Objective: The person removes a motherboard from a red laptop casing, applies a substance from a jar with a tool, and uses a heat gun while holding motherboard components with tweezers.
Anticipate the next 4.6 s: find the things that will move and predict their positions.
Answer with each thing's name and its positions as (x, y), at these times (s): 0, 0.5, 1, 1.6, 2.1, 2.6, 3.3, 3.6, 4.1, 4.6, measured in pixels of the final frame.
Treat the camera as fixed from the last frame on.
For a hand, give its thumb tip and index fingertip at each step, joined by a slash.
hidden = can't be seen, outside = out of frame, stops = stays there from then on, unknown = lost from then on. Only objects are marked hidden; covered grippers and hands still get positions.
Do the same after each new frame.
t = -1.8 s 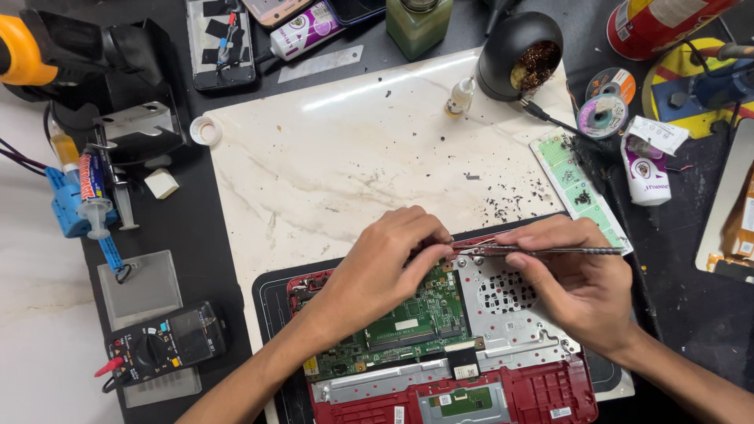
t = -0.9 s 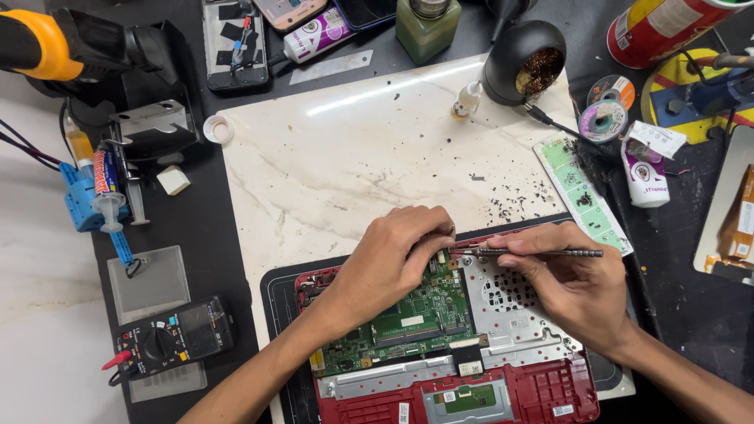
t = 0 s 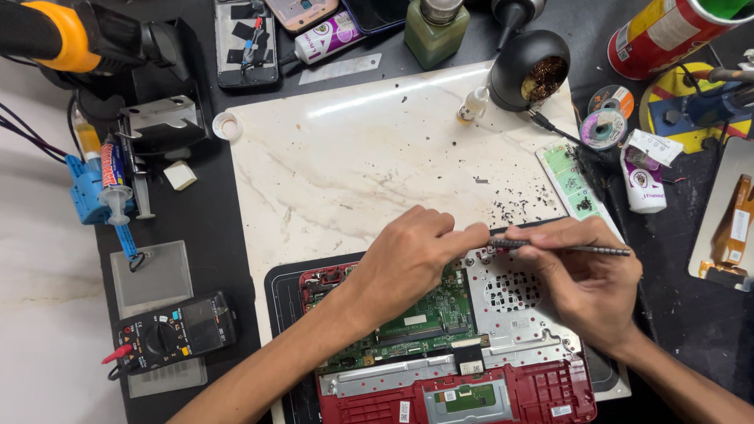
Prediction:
red laptop casing: (451, 345) (451, 345) (451, 345) (451, 345) (451, 345) (451, 345) (446, 348) (439, 350) (442, 346) (425, 314)
slim metal pry tool: (556, 246) (590, 245) (567, 252) (616, 248) (634, 260) (691, 248) (631, 321) (595, 315) (611, 321) hidden
left hand: (454, 239)/(481, 232) (461, 244)/(495, 226) (482, 235)/(502, 217) (530, 218)/(520, 200) (508, 243)/(505, 237) (550, 239)/(543, 231) (346, 352)/(340, 312) (340, 394)/(337, 347) (304, 358)/(314, 323) (288, 319)/(299, 280)
right hand: (528, 253)/(537, 242) (564, 250)/(577, 235) (549, 260)/(556, 245) (588, 245)/(605, 237) (600, 262)/(617, 252) (652, 240)/(686, 233) (615, 332)/(610, 361) (587, 332)/(584, 364) (598, 321)/(578, 321) (588, 289)/(573, 298)

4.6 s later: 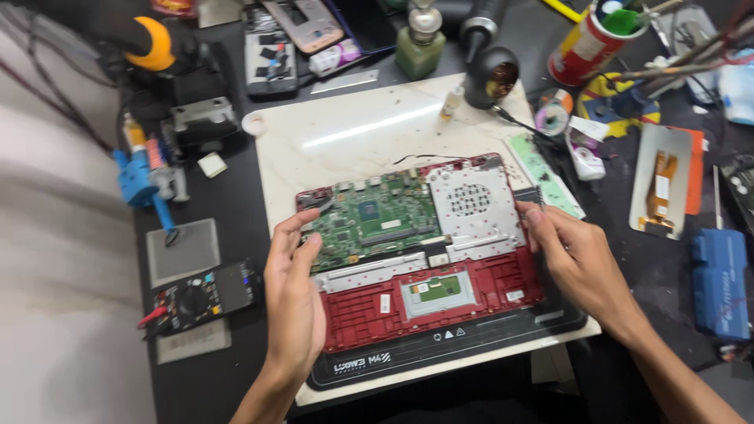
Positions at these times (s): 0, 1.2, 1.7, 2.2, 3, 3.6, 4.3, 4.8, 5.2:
slim metal pry tool: hidden (604, 206) (604, 206) (608, 198) (492, 236) (488, 228) stops
left hand: (315, 238)/(321, 213) (335, 270)/(327, 242) (381, 281)/(378, 258) (415, 256)/(413, 240) (410, 264)/(416, 237) stops
right hand: (534, 209)/(529, 229) (497, 232)/(494, 214) (606, 225)/(624, 203) (617, 222)/(634, 213) (495, 249)/(487, 224) (498, 249)/(468, 224) stops

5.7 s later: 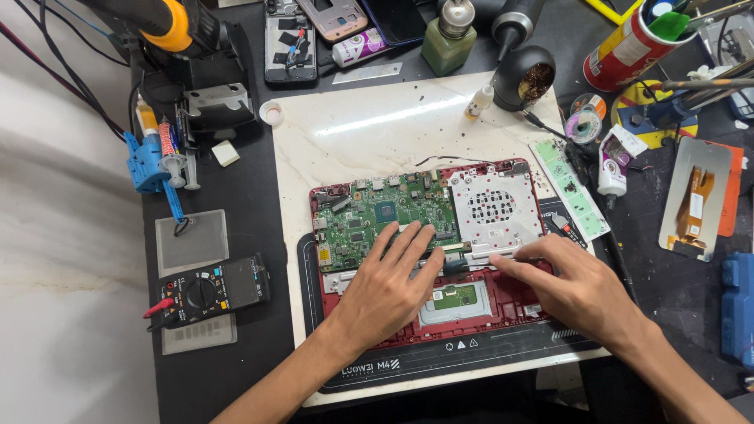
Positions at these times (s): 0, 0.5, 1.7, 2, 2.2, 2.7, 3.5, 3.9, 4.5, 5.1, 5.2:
red laptop casing: (429, 251) (429, 251) (429, 251) (429, 251) (429, 251) (429, 251) (429, 251) (429, 251) (429, 251) (527, 273) (559, 287)
green motherboard: (386, 218) (386, 218) (386, 218) (384, 228) (381, 227) (391, 229) (360, 226) (383, 289) (364, 300) (309, 284) (323, 286)
left hand: (430, 277)/(437, 252) (431, 286)/(451, 246) (373, 255)/(370, 235) (332, 269)/(334, 244) (333, 276)/(337, 236) (295, 265)/(310, 239) (279, 236)/(288, 219) (309, 274)/(313, 254) (304, 262)/(305, 245) (279, 239)/(288, 232) (295, 238)/(304, 231)
right hand: (531, 275)/(495, 256) (601, 199)/(604, 173) (484, 219)/(465, 200) (475, 217)/(457, 203) (469, 214)/(452, 204) (463, 219)/(457, 191) (521, 225)/(504, 190) (554, 302)/(556, 256) (580, 259)/(552, 240) (652, 293)/(607, 275) (685, 313)/(635, 295)

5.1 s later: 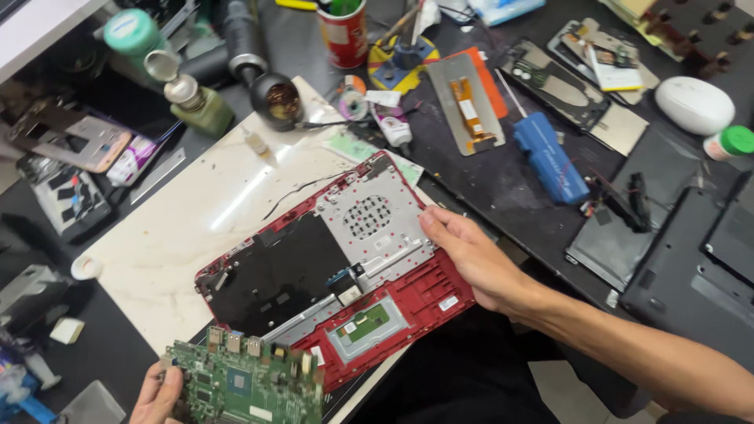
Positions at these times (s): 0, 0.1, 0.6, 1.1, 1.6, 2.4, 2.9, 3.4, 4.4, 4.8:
red laptop casing: (336, 269) (360, 263) (567, 254) outside outside (715, 290) hidden hidden hidden hidden
green motherboard: (242, 384) (254, 376) (436, 320) outside outside (445, 237) (290, 276) (273, 292) (284, 295) (284, 295)
small dropper bottle of yellowish liquid: (258, 145) (258, 145) (258, 145) (258, 145) (258, 145) (258, 145) (258, 145) (258, 145) (258, 145) (262, 165)
left hand: (173, 373)/(182, 358) (186, 362)/(194, 347) (382, 261)/(381, 244) (752, 229)/(749, 221) outside (383, 218)/(383, 215) (212, 308)/(204, 293) (197, 320)/(191, 320) (203, 316)/(192, 321) (289, 332)/(222, 296)
right hand: (426, 217)/(398, 223) (452, 216)/(423, 224) (727, 277)/(713, 246) outside outside (524, 288)/(519, 249) (348, 278)/(334, 235) (304, 275)/(296, 249) (246, 221)/(215, 187) (255, 212)/(243, 193)

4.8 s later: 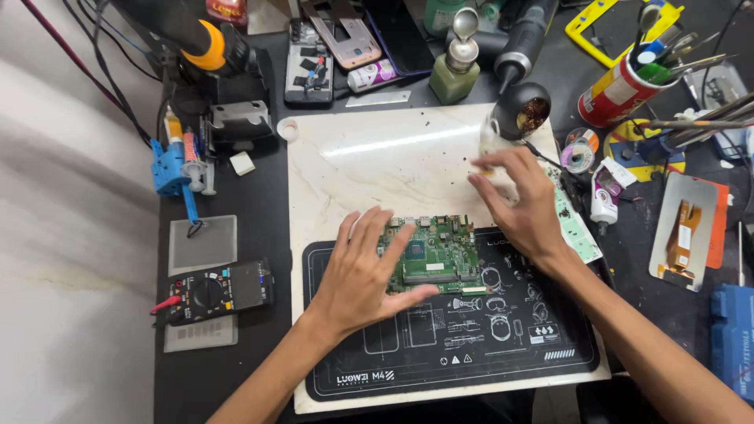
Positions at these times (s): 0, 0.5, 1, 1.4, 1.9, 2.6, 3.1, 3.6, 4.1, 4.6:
small dropper bottle of yellowish liquid: (488, 144) (501, 226) (496, 232) (493, 232) (488, 231) (490, 212) (467, 125) stops
teal green jar: (445, 14) (445, 14) (445, 14) (445, 14) (445, 14) (445, 14) (445, 14) (445, 14) outside outside
left hand: (435, 296)/(406, 226) (432, 306)/(426, 232) (430, 307)/(424, 240) (429, 308)/(425, 239) (428, 304)/(422, 239) (428, 300)/(420, 236) (426, 292)/(416, 228) (418, 264)/(404, 220) (397, 244)/(394, 229) (401, 172)/(398, 153)
right hand: (474, 180)/(480, 158) (500, 236)/(496, 214) (498, 241)/(493, 223) (492, 240)/(489, 224) (489, 242)/(486, 224) (487, 219)/(492, 205) (461, 130)/(473, 110) outside outside outside

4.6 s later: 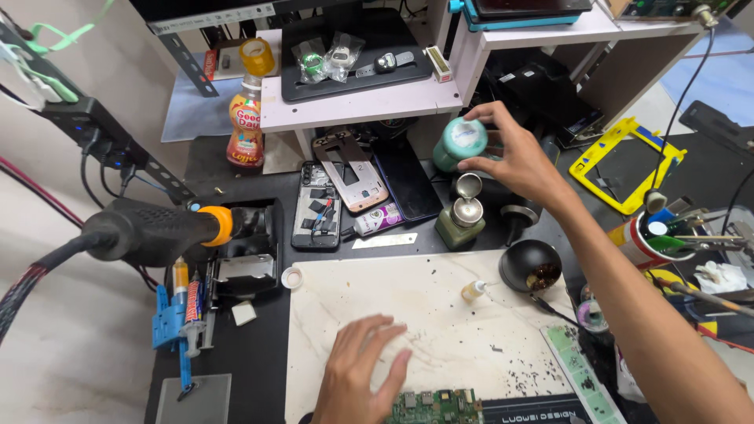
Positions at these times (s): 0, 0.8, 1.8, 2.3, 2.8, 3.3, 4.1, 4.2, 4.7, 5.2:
teal green jar: (457, 150) (418, 387) outside (400, 396) (377, 365) (396, 376) (405, 388) (404, 389) (407, 379) (395, 365)
teal round jar lid: (465, 137) (448, 393) outside (482, 381) (443, 385) stops
left hand: (403, 353)/(400, 329) outside/(405, 360) outside outside/(417, 401) (418, 422)/(387, 366) outside/(409, 375) outside/(418, 397) outside/(415, 398) outside/(419, 396) (402, 415)/(402, 377)
right hand: (458, 169)/(468, 120) outside/(451, 356) outside (471, 410)/(481, 346) (507, 375)/(517, 337) (705, 279)/(727, 266) (698, 269)/(705, 269) (715, 263)/(712, 264) (725, 291)/(711, 278) outside/(496, 408)

